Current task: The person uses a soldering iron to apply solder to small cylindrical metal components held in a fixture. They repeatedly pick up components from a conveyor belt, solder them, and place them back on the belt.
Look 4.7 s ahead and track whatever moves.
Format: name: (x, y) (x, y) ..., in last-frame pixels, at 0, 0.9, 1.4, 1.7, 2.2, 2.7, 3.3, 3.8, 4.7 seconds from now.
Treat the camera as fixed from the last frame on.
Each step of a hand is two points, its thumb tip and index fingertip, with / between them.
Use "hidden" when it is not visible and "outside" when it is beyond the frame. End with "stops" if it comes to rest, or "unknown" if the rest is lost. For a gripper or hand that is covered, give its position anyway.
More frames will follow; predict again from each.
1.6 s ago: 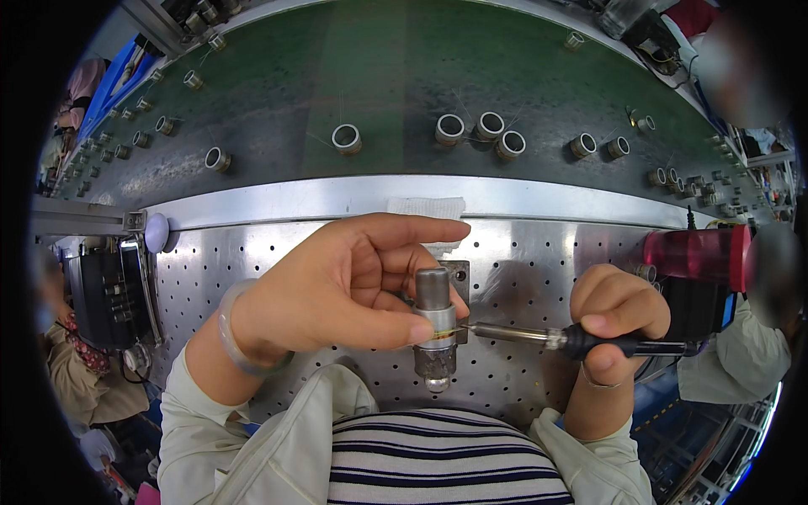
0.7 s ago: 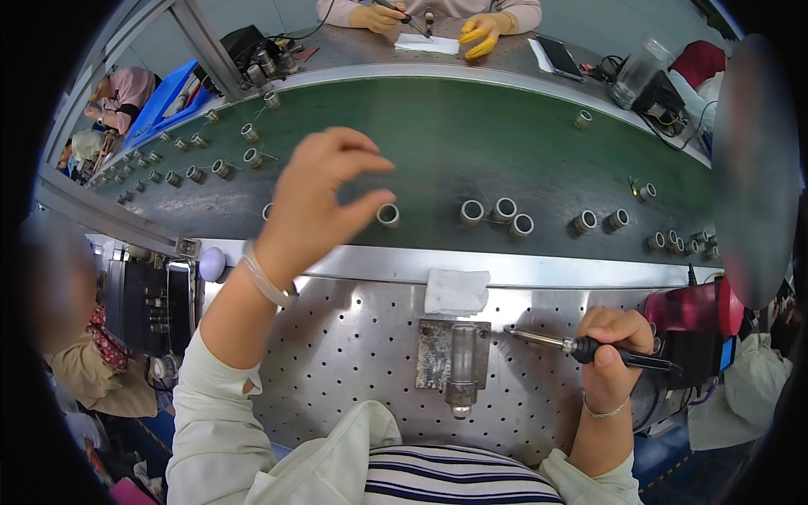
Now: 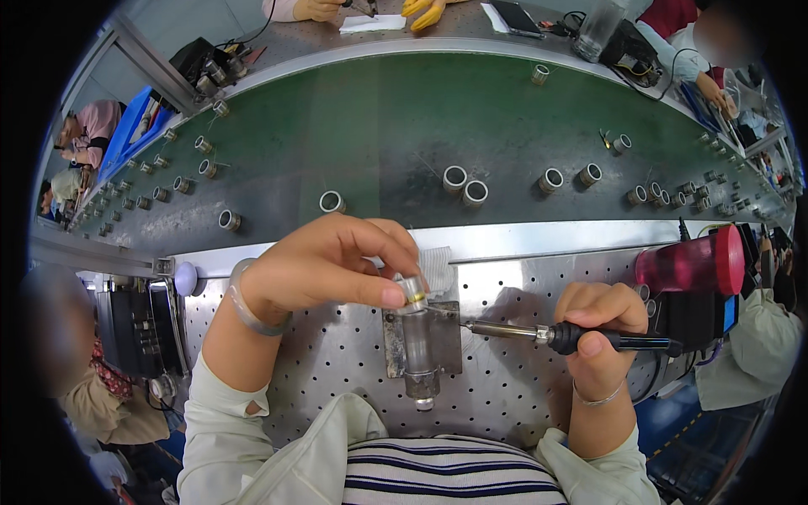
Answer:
soldering iron: (564, 337) (537, 369) (535, 370) (537, 371) (538, 372) (537, 373) (549, 366) (544, 368) (560, 352)
small metal cylinder with wire leads: (412, 295) (419, 345) (422, 346) (420, 345) (423, 345) (423, 346) (424, 346) (424, 345) (433, 347)
left hand: (397, 298)/(418, 277) (408, 361)/(424, 325) (410, 372)/(412, 354) (413, 379)/(412, 357) (414, 378)/(410, 356) (415, 355)/(454, 293) (418, 360)/(455, 274) (418, 362)/(455, 270) (426, 345)/(462, 269)
right hand: (574, 344)/(583, 318) (539, 381)/(553, 352) (537, 388)/(550, 353) (534, 395)/(549, 356) (535, 399)/(551, 357) (532, 401)/(549, 360) (547, 387)/(562, 352) (537, 393)/(555, 355) (565, 370)/(574, 335)

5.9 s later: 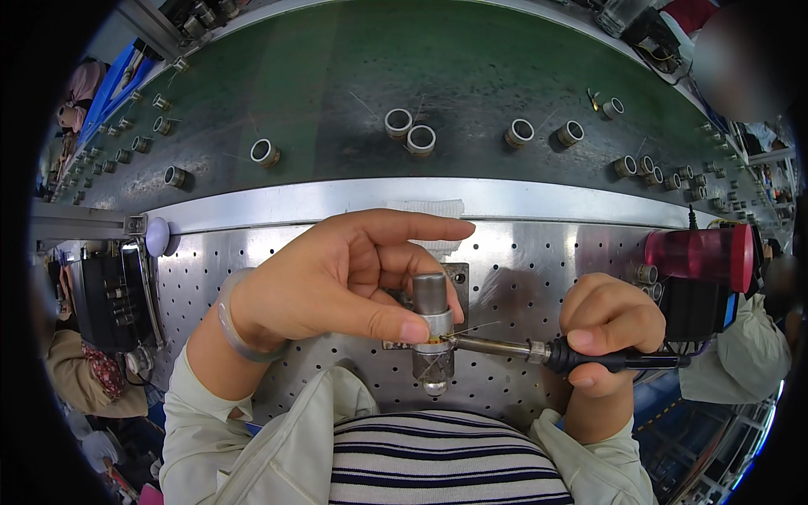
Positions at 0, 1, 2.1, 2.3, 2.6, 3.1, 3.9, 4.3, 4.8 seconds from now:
soldering iron: (559, 355) (559, 354) (591, 289) (592, 297) (583, 305) (557, 353) stops
small metal cylinder with wire leads: (434, 328) (436, 326) (171, 122) stops
small metal cylinder with wire leads: (398, 124) (398, 124) (398, 124) (347, 114) (412, 267) (430, 328) (439, 325) (444, 324) (449, 323)
left hand: (425, 339)/(463, 231) (429, 340)/(465, 231) (356, 138)/(374, 98) (351, 133)/(360, 106) (393, 267)/(410, 229) (414, 341)/(449, 273) (420, 351)/(419, 335) (427, 353)/(418, 335) (426, 351)/(437, 316)
right hand: (551, 385)/(574, 342) (560, 377)/(579, 338) (610, 293)/(607, 274) (613, 301)/(609, 279) (603, 309)/(602, 285) (561, 364)/(578, 331) (550, 381)/(574, 346) stops

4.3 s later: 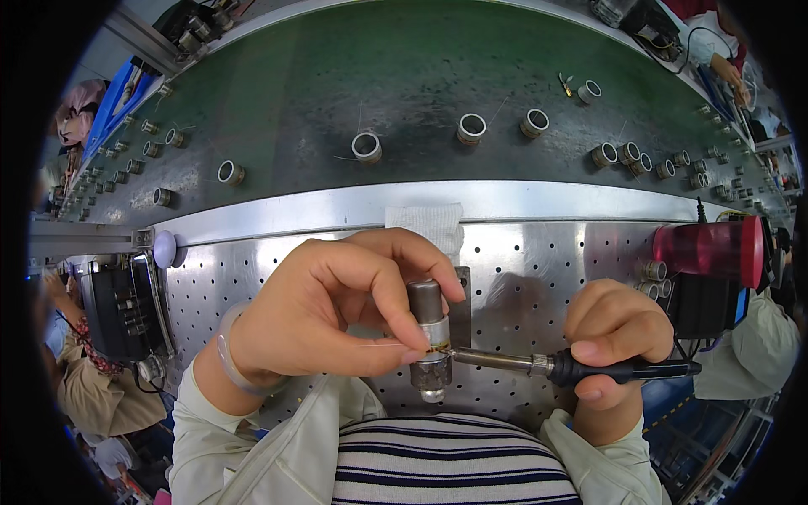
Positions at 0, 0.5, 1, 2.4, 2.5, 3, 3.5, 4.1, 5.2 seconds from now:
soldering iron: (563, 369) (559, 366) (562, 363) (576, 350) (572, 351) (569, 355) (574, 353) (607, 312) (581, 260)
small metal cylinder with wire leads: (433, 335) (437, 334) (433, 335) (444, 331) (444, 331) (443, 331) (449, 330) (268, 105) (182, 135)
left hand: (420, 362)/(409, 344) (418, 360)/(428, 325) (432, 346)/(464, 238) (429, 346)/(457, 228) (430, 345)/(458, 228) (431, 346)/(460, 230) (446, 345)/(468, 233) (262, 116)/(252, 71) (340, 324)/(559, 407)
right hand: (555, 395)/(579, 352) (552, 396)/(575, 353) (555, 390)/(578, 349) (572, 377)/(592, 333) (569, 378)/(590, 334) (565, 386)/(586, 340) (569, 380)/(591, 338) (624, 327)/(624, 291) (594, 244)/(595, 259)

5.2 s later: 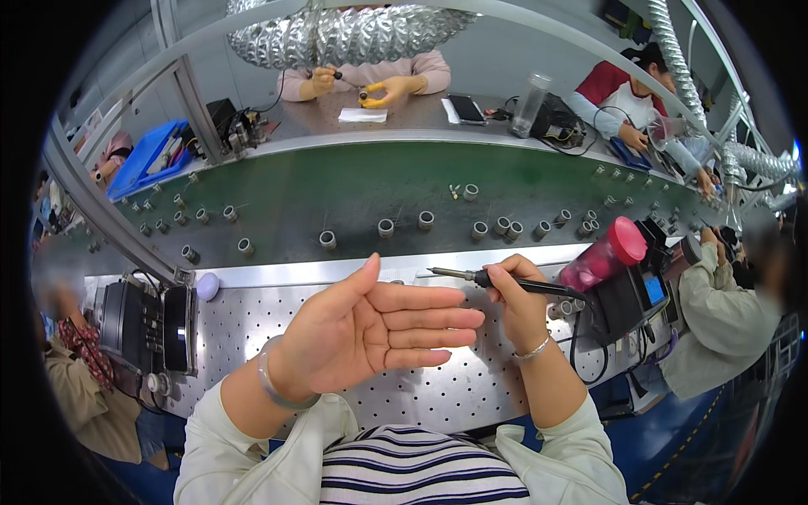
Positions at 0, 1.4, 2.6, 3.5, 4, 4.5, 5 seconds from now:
soldering iron: (486, 278) (477, 276) (544, 281) (532, 289) (467, 293) (474, 280) (470, 276)
small metal cylinder with wire leads: (385, 227) (385, 227) (385, 227) (385, 227) (385, 227) (385, 227) (342, 229)
left hand: (370, 251)/(457, 297) (491, 368)/(496, 385) (618, 426)/(614, 396) (648, 379)/(639, 361) (674, 423)/(666, 408) (406, 350)/(420, 332) (347, 239)/(344, 215)
right hand: (490, 267)/(495, 276) (487, 268)/(491, 276) (484, 279)/(488, 290) (476, 291)/(481, 295) (467, 284)/(472, 289) (476, 274)/(481, 279) (474, 268)/(478, 267)

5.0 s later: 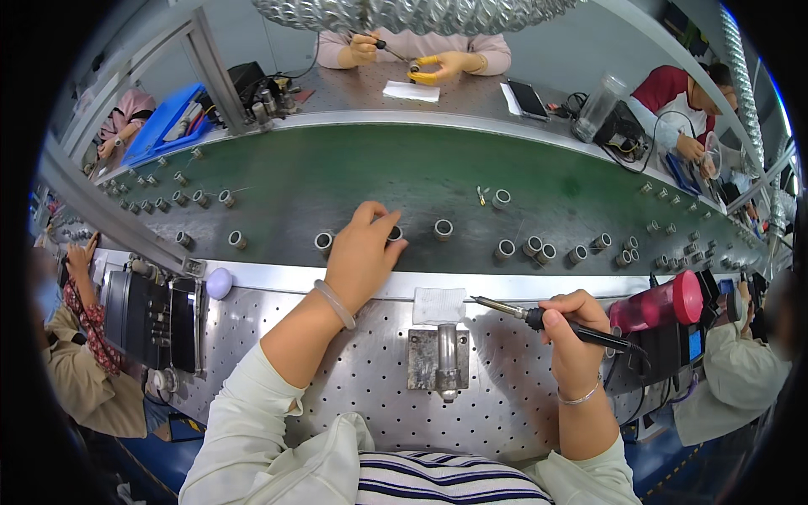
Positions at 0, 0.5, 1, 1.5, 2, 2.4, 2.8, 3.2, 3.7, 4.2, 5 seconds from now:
soldering iron: (538, 318) (553, 325) (536, 372) (535, 375) (535, 376) (537, 377) (537, 376) (552, 367) (545, 363) (538, 371) (536, 374)
small metal cylinder with wire leads: (394, 234) (447, 329) (451, 354) stops
left hand: (398, 243)/(398, 214) (443, 334)/(459, 318) (442, 364)/(465, 336) (442, 371)/(445, 354) (440, 371)/(450, 351) (446, 356)/(479, 312) (452, 365)/(480, 308) (446, 359)/(477, 304) (447, 362)/(475, 306) stops
right hand: (545, 311)/(548, 308) (568, 320)/(567, 315) (541, 379)/(547, 355) (534, 392)/(544, 362) (532, 396)/(544, 364) (534, 401)/(544, 367) (534, 402)/(543, 367) (557, 382)/(563, 355) (546, 377)/(554, 351) (539, 389)/(547, 359) (535, 395)/(546, 363)

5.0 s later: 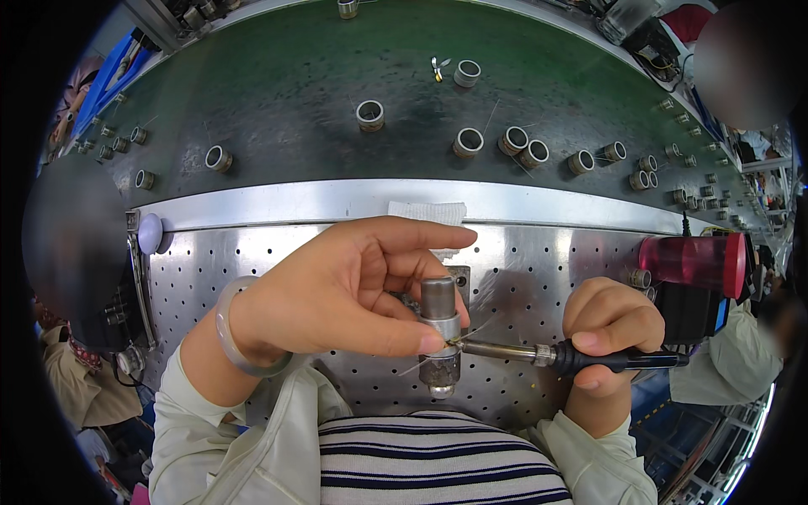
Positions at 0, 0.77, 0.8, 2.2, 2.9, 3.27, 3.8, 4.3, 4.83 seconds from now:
soldering iron: (564, 357) (592, 308) (591, 308) (563, 348) (558, 353) (558, 353) (560, 355) (563, 359) (572, 358)
small metal cylinder with wire leads: (441, 332) (161, 85) (162, 86) (169, 103) stops
small metal cylinder with wire leads: (370, 116) (370, 116) (370, 116) (426, 325) (434, 329) stops
left hand: (436, 347)/(469, 240) (229, 82)/(221, 62) (206, 87)/(197, 71) (423, 329)/(452, 267) (421, 352)/(424, 328) (424, 357)/(426, 334) (434, 329)/(476, 249) (438, 331)/(481, 254) (456, 349)/(483, 247)
right hand: (560, 388)/(582, 343) (619, 314)/(613, 288) (614, 314)/(609, 288) (568, 355)/(582, 325) (559, 370)/(575, 334) (554, 377)/(577, 338) (553, 380)/(577, 343) (556, 389)/(577, 348) (566, 384)/(587, 346)

